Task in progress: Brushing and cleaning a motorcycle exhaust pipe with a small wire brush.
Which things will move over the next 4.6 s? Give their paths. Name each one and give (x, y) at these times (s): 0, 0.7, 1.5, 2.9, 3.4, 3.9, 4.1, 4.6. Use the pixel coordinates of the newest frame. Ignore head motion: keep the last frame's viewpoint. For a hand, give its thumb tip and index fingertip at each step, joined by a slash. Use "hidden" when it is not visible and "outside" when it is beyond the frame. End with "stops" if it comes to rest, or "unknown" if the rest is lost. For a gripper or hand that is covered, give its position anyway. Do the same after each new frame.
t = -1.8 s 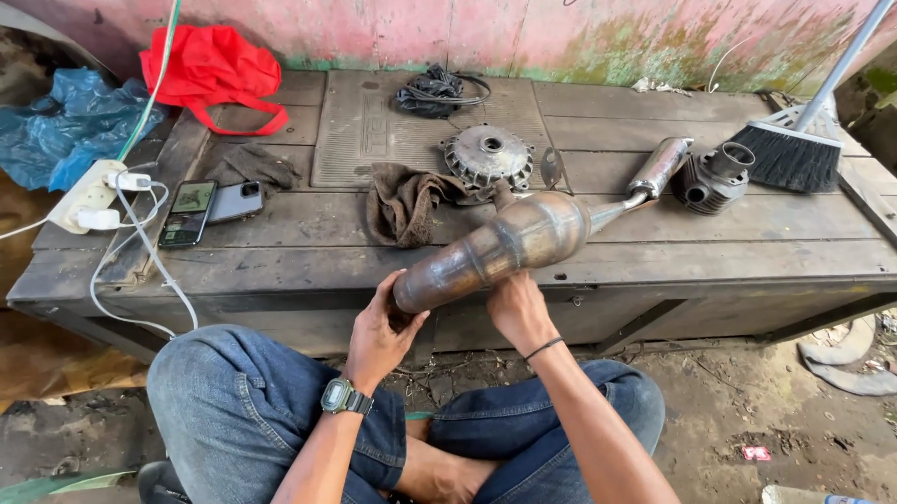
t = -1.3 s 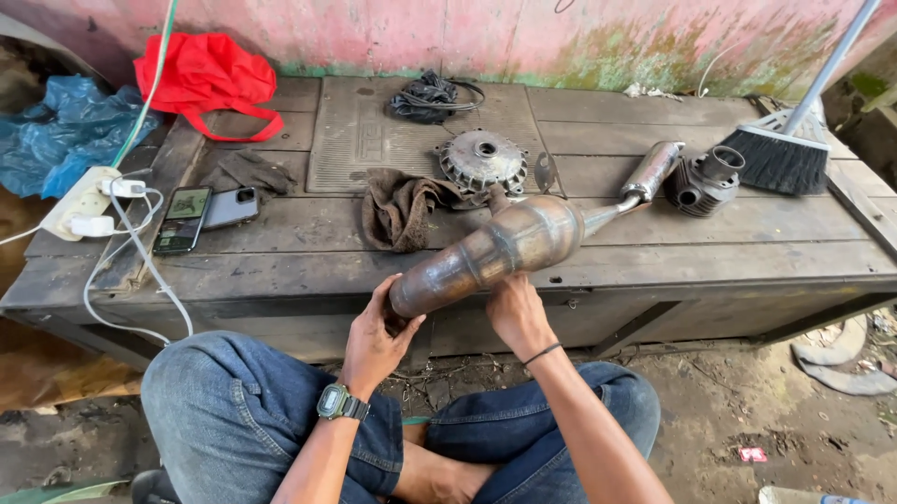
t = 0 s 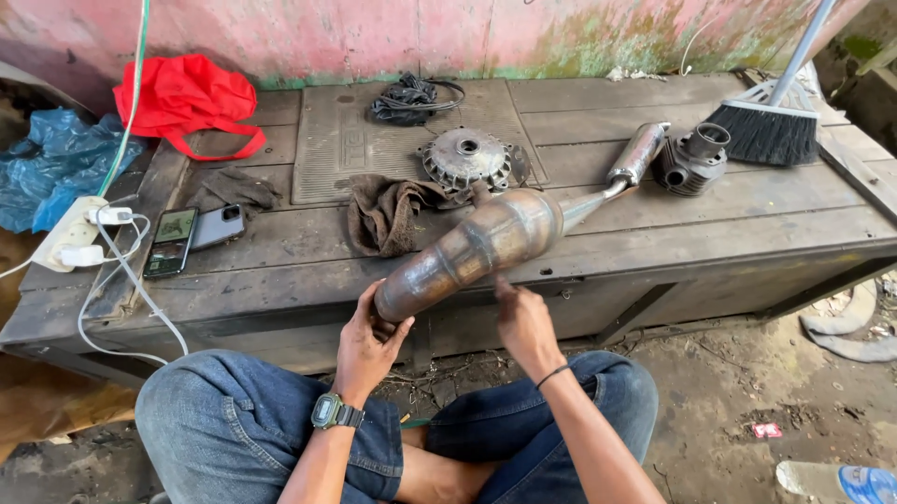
curved metal motorcycle exhaust pipe: (507, 232) (493, 198) (478, 180) (480, 182) (481, 188) stops
small yellow-handled wire brush: (498, 277) (476, 269) (486, 254) (476, 261) (484, 257) (482, 263) (487, 259) (475, 262)
left hand: (407, 318)/(384, 283) (423, 271)/(386, 229) (404, 251)/(375, 220) (402, 254)/(374, 226) (399, 258)/(369, 231) (400, 262)/(367, 237) stops
right hand: (498, 301)/(488, 290) (501, 303)/(488, 275) (495, 294)/(491, 265) (491, 297)/(486, 267) (491, 294)/(484, 267) (495, 295)/(492, 269) (494, 280)/(490, 265) (483, 281)/(482, 266)

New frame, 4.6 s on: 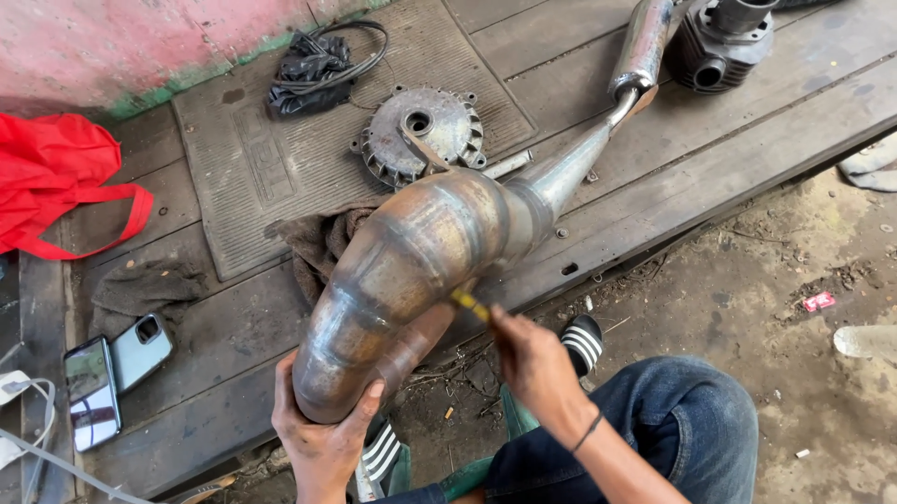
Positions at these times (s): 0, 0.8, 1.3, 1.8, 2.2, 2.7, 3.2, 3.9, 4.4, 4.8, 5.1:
curved metal motorcycle exhaust pipe: (458, 224) (458, 231) (459, 229) (459, 228) (466, 219) (471, 229) (447, 237) (443, 241) (435, 241) (436, 247) (435, 248)
small yellow-handled wire brush: (476, 308) (482, 316) (467, 334) (491, 307) (495, 296) (505, 283) (494, 287) (514, 282) (510, 284) (485, 293) (470, 298)
left hand: (376, 379)/(321, 353) (370, 393)/(287, 362) (370, 387)/(292, 360) (375, 383)/(318, 360) (375, 374)/(317, 348) (384, 382)/(336, 357) (384, 383)/(335, 349) stops
right hand: (495, 333)/(487, 308) (480, 343)/(474, 326) (462, 350)/(452, 366) (489, 317)/(478, 336) (492, 313)/(483, 330) (504, 297)/(510, 284) (509, 307)/(512, 300) (520, 298)/(514, 279) (522, 305)/(510, 289) (498, 305)/(495, 293) (479, 312)/(480, 307)

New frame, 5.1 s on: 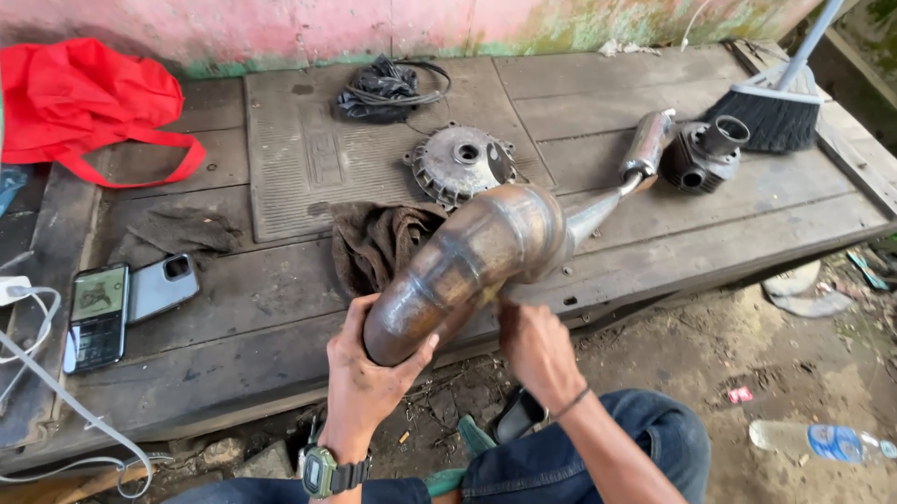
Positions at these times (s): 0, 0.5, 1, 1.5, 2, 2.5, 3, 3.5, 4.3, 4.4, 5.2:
small yellow-handled wire brush: (495, 298) (512, 300) (492, 312) (493, 308) (494, 302) (487, 313) (565, 307) (566, 310) (517, 315) (504, 307) (461, 329)
left hand: (439, 344)/(395, 302) (438, 342)/(394, 303) (435, 344)/(391, 304) (436, 342)/(392, 301) (438, 342)/(394, 303) (435, 344)/(387, 303) (490, 334)/(459, 293) (454, 342)/(497, 298) (430, 363)/(373, 297) (423, 356)/(361, 288) (428, 355)/(394, 312)
right hand: (502, 309)/(500, 308) (519, 317)/(511, 304) (502, 340)/(498, 322) (505, 330)/(500, 324) (515, 322)/(508, 322) (504, 343)/(499, 328) (568, 329)/(555, 333) (572, 330)/(557, 331) (528, 347)/(523, 304) (513, 341)/(510, 299) (474, 350)/(469, 318)

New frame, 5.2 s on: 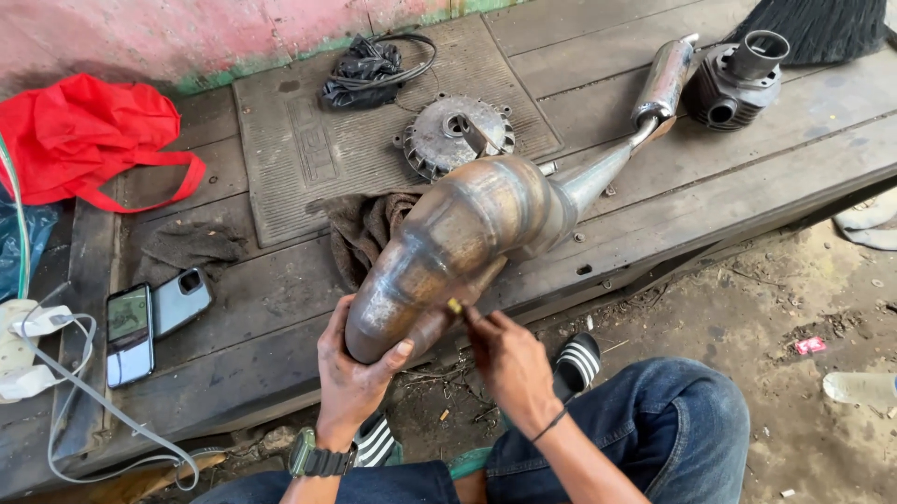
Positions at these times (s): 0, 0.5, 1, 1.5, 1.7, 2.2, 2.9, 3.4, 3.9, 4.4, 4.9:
small yellow-handled wire brush: (460, 309) (481, 299) (476, 290) (456, 318) (470, 307) (490, 305) (452, 390) (463, 388) (472, 318) (475, 299) hidden
right hand: (475, 329)/(467, 296) (489, 322)/(487, 297) (486, 314)/(473, 292) (470, 332)/(457, 315) (474, 325)/(468, 301) (488, 323)/(489, 331) (468, 327)/(467, 343) (477, 323)/(470, 332) (475, 332)/(475, 339) (474, 320)/(474, 321) (491, 307)/(492, 309)

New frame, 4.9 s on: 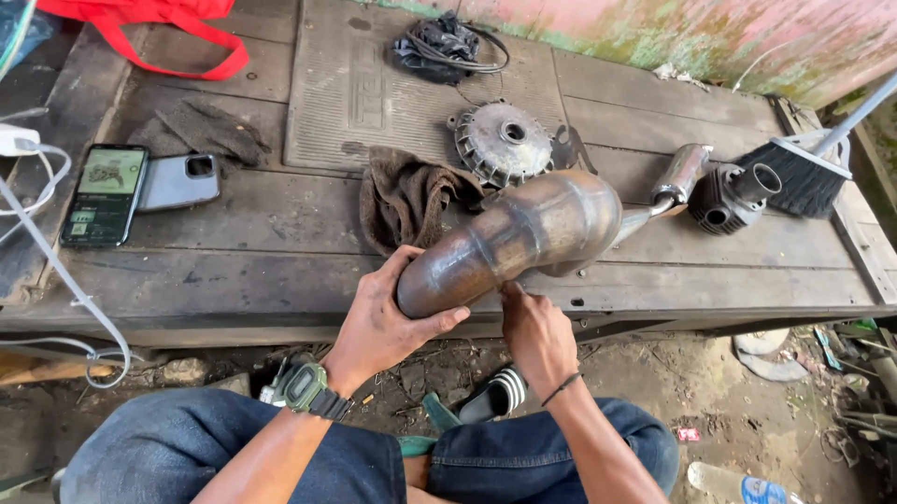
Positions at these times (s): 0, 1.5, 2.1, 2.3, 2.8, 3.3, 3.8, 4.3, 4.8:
right hand: (500, 307)/(495, 309) (513, 296)/(520, 320) (496, 310)/(493, 319) (490, 318)/(489, 327) (495, 317)/(499, 332) (489, 315)/(493, 330) (485, 319)/(489, 331) (491, 313)/(494, 327) (482, 305)/(488, 314)

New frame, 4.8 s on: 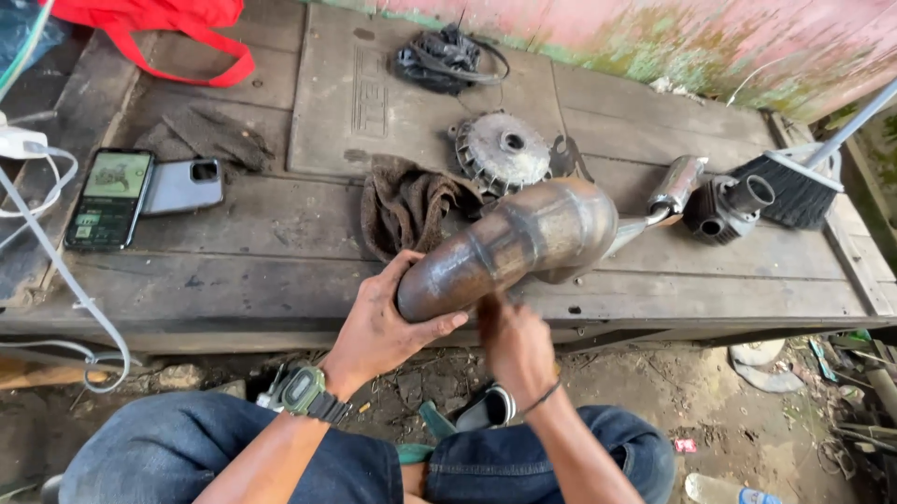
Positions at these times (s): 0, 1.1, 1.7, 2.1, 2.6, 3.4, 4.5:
curved metal motorcycle exhaust pipe: (551, 228) (552, 226) (549, 229) (556, 234) (561, 227) (561, 226) (575, 226)
small yellow-handled wire brush: hidden (557, 368) (570, 332) (535, 315) (492, 295) (491, 307) (456, 346)
left hand: (472, 321)/(447, 272) (471, 323)/(445, 274) (473, 330)/(447, 277) (471, 324)/(447, 275) (465, 319)/(435, 272) (454, 310)/(421, 259) (469, 314)/(440, 268)
right hand: (480, 311)/(486, 320) (479, 317)/(480, 329) (509, 294)/(513, 305) (473, 316)/(472, 329) (488, 317)/(484, 322) (483, 322)/(479, 336) (480, 324)/(451, 339)

